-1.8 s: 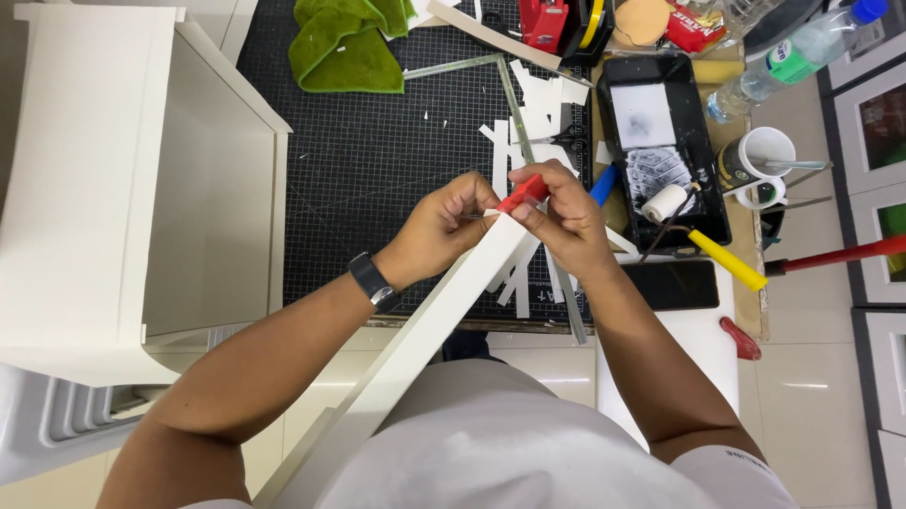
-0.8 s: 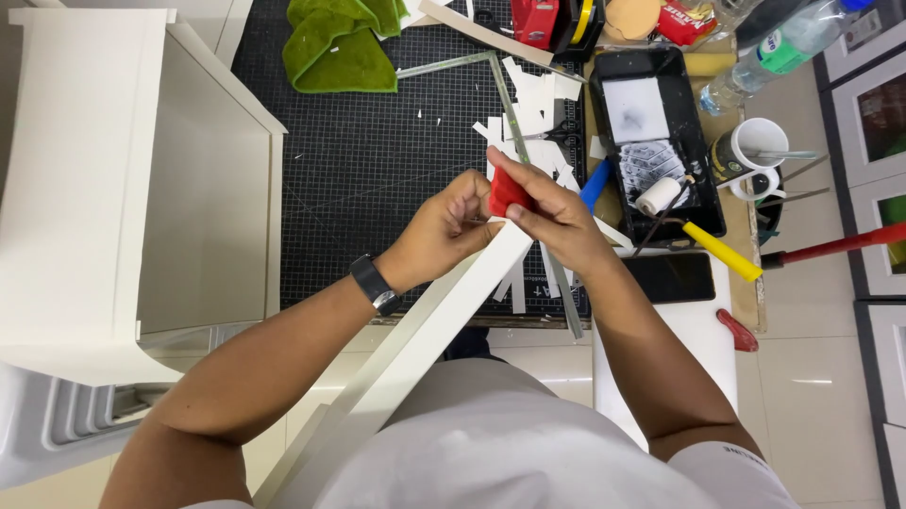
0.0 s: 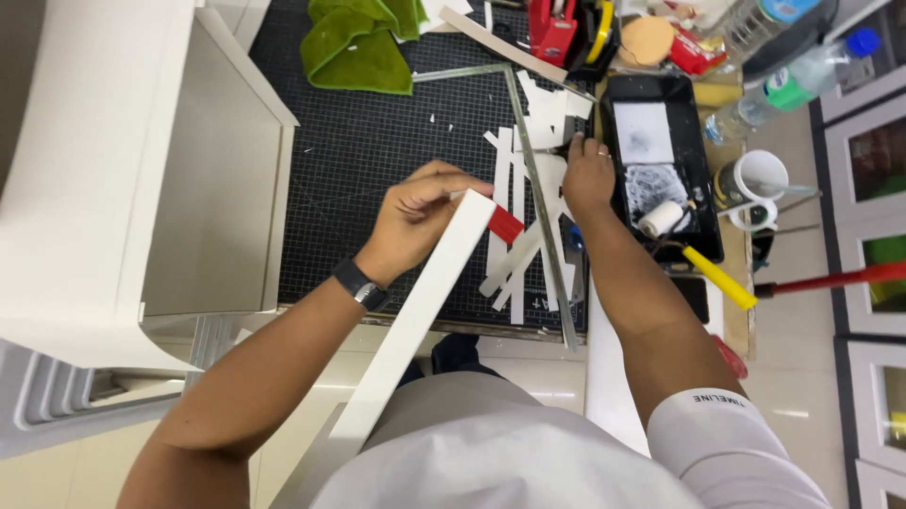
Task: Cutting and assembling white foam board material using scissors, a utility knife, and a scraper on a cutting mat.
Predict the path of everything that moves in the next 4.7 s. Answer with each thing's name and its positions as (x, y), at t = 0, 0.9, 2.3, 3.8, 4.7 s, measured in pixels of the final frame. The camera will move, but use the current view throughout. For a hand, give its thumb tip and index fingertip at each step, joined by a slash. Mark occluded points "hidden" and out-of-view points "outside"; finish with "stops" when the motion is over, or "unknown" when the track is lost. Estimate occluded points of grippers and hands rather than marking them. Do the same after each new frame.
white foam board tray: (385, 356) (387, 352) (387, 355) (387, 354) (353, 136)
black-handled scissors: (565, 144) (571, 161) (536, 218) (536, 212) (566, 180)
left hand: (475, 196)/(490, 185) (491, 196)/(500, 185) (503, 207)/(508, 201) (503, 208)/(511, 199) (487, 103)/(489, 86)
right hand: (575, 165)/(579, 138) (584, 195)/(593, 182) (570, 250)/(588, 237) (574, 234)/(587, 226) (490, 176)/(547, 158)

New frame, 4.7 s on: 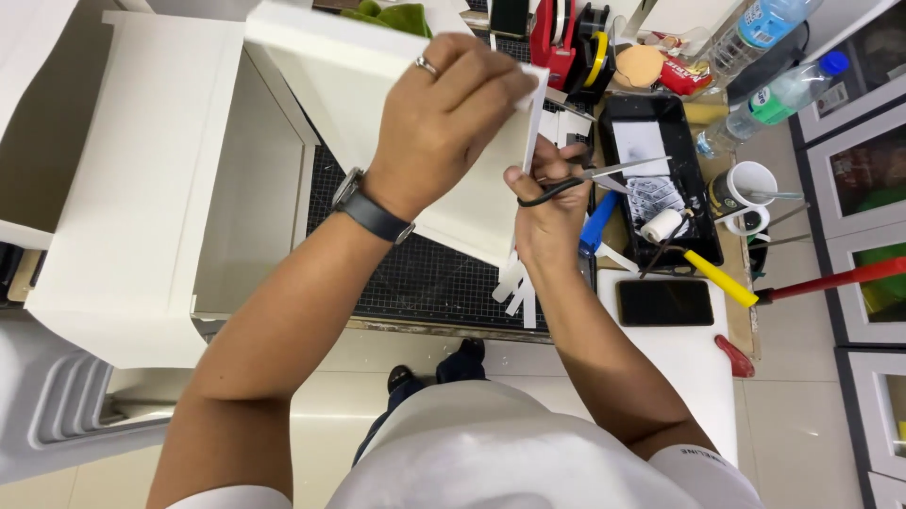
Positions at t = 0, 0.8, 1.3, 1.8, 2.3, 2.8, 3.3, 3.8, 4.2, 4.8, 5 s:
white foam board tray: (396, 134) (419, 163) (427, 165) (422, 175) (424, 185) (422, 195) (422, 199) (422, 201) (419, 198) (425, 178) (424, 174)
black-handled scissors: (583, 174) (632, 189) (638, 189) (578, 254) (559, 276) (562, 283) (563, 290) (560, 293) (646, 283) (621, 227) (613, 216)
left hand: (525, 96)/(527, 82) (556, 163)/(566, 143) (544, 224)/(545, 207) (555, 178)/(550, 177) (557, 192)/(553, 184) (556, 205)/(553, 196) (557, 209)/(553, 199) (554, 212)/(550, 199) (550, 207)/(547, 198) (552, 174)/(544, 171) (554, 163)/(546, 162)
right hand: (512, 174)/(564, 157) (561, 188)/(610, 167) (567, 177)/(623, 162) (533, 275)/(541, 275) (523, 296)/(532, 308) (530, 303)/(535, 320) (531, 306)/(535, 330) (529, 307)/(532, 331) (582, 265)/(592, 264) (578, 189)/(636, 202) (574, 184)/(626, 194)

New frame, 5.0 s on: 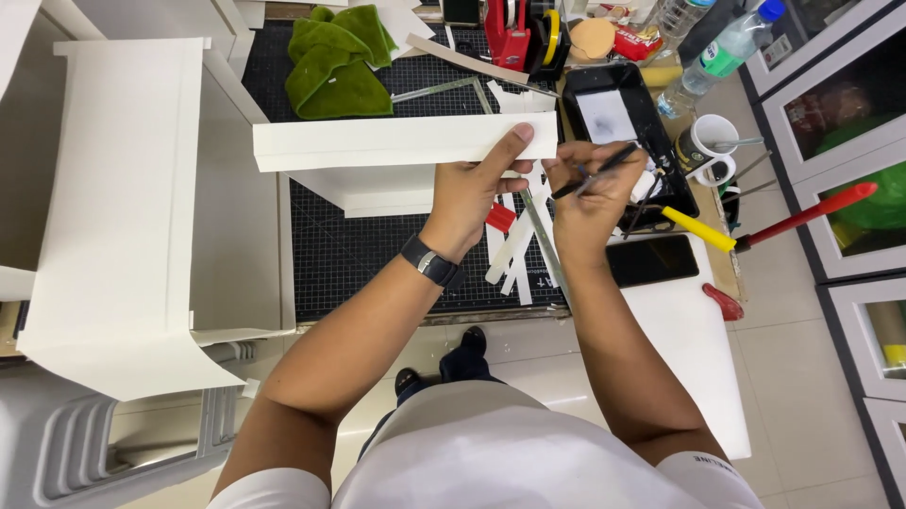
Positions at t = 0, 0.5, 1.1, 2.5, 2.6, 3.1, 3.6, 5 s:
white foam board tray: (405, 161) (423, 150) (426, 189) (348, 339) (352, 347) (361, 344) (382, 345) (387, 343)
black-handled scissors: (592, 175) (584, 119) (563, 46) (434, 228) (433, 241) (491, 241) (530, 197) (522, 216)
left hand: (529, 131)/(521, 133) (384, 202)/(361, 176) (382, 210)/(315, 143) (405, 180)/(379, 150) (414, 198)/(391, 169) (440, 214)/(436, 177) (482, 230)/(480, 192) (494, 237)/(491, 198)
right hand: (551, 151)/(601, 152) (535, 114)/(588, 104) (550, 90)/(557, 46) (419, 229)/(438, 218) (411, 248)/(435, 236) (458, 242)/(482, 243) (531, 232)/(563, 218) (533, 254)/(570, 236)

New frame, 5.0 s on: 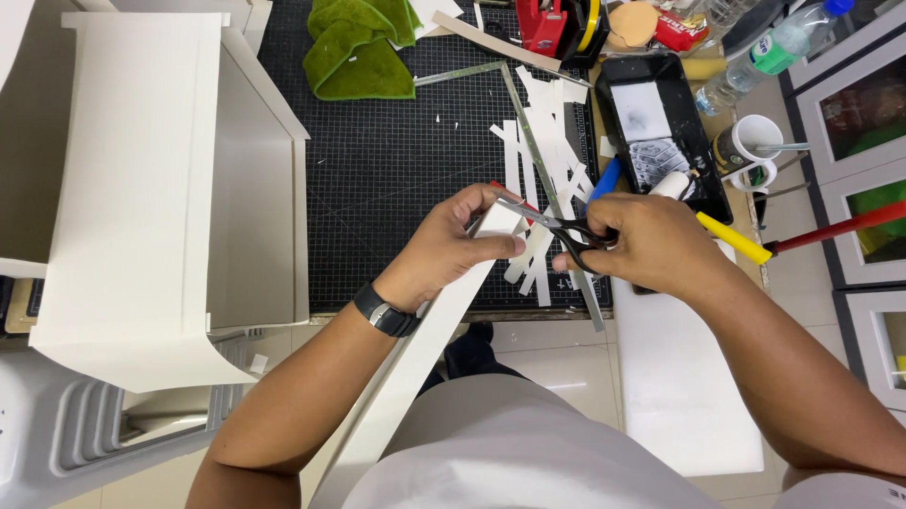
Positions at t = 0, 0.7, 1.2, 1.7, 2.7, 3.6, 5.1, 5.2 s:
white foam board tray: (408, 353) (401, 351) (400, 354) (401, 356) (395, 238) (408, 243) (406, 285) (407, 288)
black-handled scissors: (555, 223) (552, 219) (549, 221) (548, 221) (650, 139) (632, 204) (411, 342) (411, 343)
left hand: (526, 248)/(525, 204) (523, 247)/(521, 203) (523, 248)/(519, 205) (525, 250)/(520, 208) (360, 154)/(342, 65) (344, 264)/(311, 253) (350, 311)/(328, 282) (350, 312)/(328, 285)
right hand: (565, 265)/(606, 248) (564, 253)/(601, 243) (556, 270)/(593, 240) (558, 263)/(595, 243) (616, 154)/(615, 133) (567, 210)/(582, 201) (402, 387)/(429, 391) (403, 388)/(430, 392)

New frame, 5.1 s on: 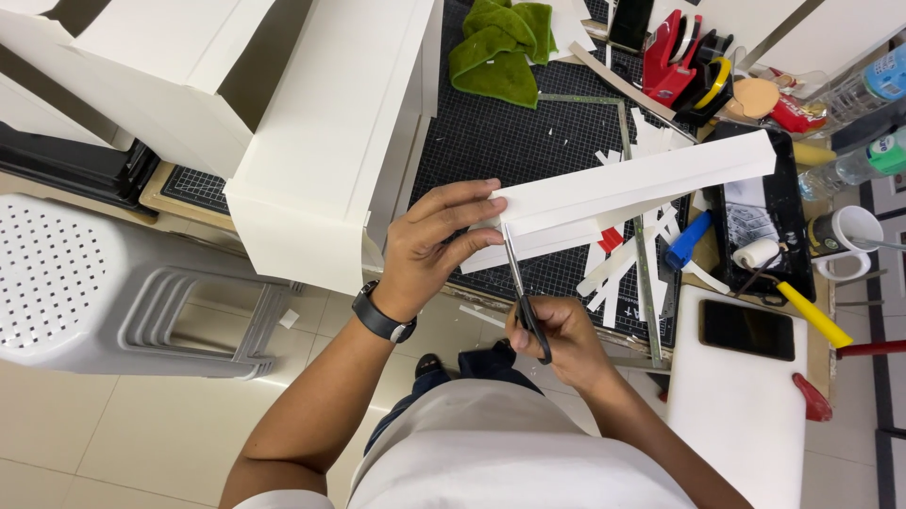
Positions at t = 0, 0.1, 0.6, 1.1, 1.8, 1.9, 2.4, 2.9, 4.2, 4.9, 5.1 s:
white foam board tray: (612, 201) (612, 202) (615, 212) (612, 199) (594, 183) (549, 209) (513, 218) stops
black-handled scissors: (521, 294) (521, 295) (548, 313) (617, 223) (738, 263) (704, 279) (646, 267) (647, 250) stops
small paint roller with yellow handle: (783, 287) (783, 287) (783, 287) (783, 287) (783, 287) (783, 287) (783, 287) (783, 287) (795, 282) stops
left hand: (507, 235)/(506, 201) (507, 236)/(505, 203) (503, 242)/(506, 211) (476, 213)/(487, 208) (581, 58)/(571, 40) (591, 105)/(561, 99) (558, 186)/(567, 156) (605, 226)/(607, 195) (613, 238)/(612, 203) stops
right hand: (500, 333)/(519, 347) (501, 334)/(521, 348) (531, 348)/(554, 343) (555, 267)/(583, 182) (729, 255)/(740, 284) (693, 280)/(712, 293) (645, 285)/(648, 281) (612, 266)/(613, 258) (802, 304)/(813, 295) (813, 305)/(828, 288) (805, 313)/(812, 291)

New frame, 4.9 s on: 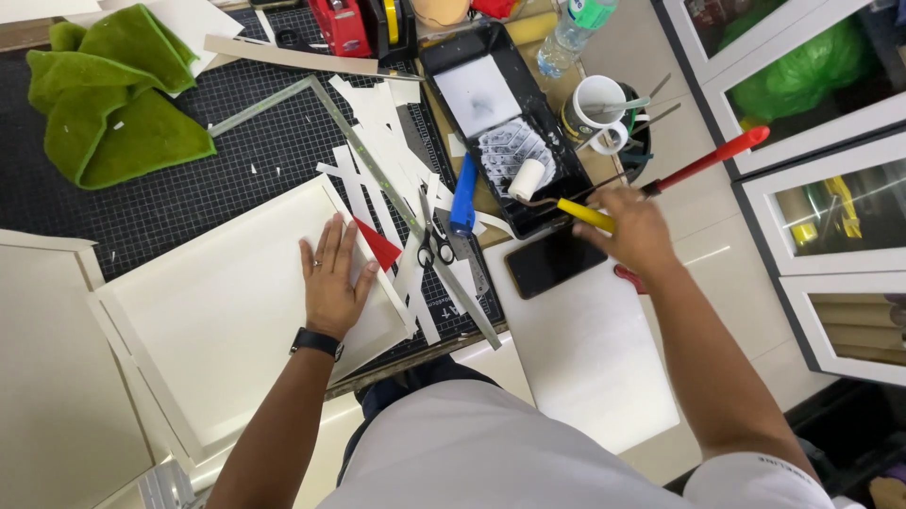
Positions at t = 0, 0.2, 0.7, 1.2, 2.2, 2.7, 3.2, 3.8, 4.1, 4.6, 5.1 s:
small paint roller with yellow handle: (563, 205) (564, 208) (525, 137) (532, 174) (531, 168) (418, 236) (339, 221) (350, 232) (344, 219) (368, 258) (395, 326)
left hand: (376, 261)/(357, 223) (378, 262)/(358, 222) (378, 261)/(358, 222) (378, 263)/(359, 223) (378, 267)/(362, 227) (326, 193)/(318, 167) (292, 129)/(322, 124) (274, 123)/(302, 117) (272, 122)/(298, 117) (259, 122)/(297, 109) (282, 125)/(317, 104)
right hand: (588, 217)/(592, 194) (583, 233)/(579, 206) (534, 160)/(534, 138) (540, 179)/(539, 168) (536, 166)/(535, 154) (443, 269)/(427, 242) (357, 258)/(348, 229) (359, 253)/(352, 227) (353, 242)/(347, 217) (388, 291)/(374, 260) (410, 356)/(398, 324)

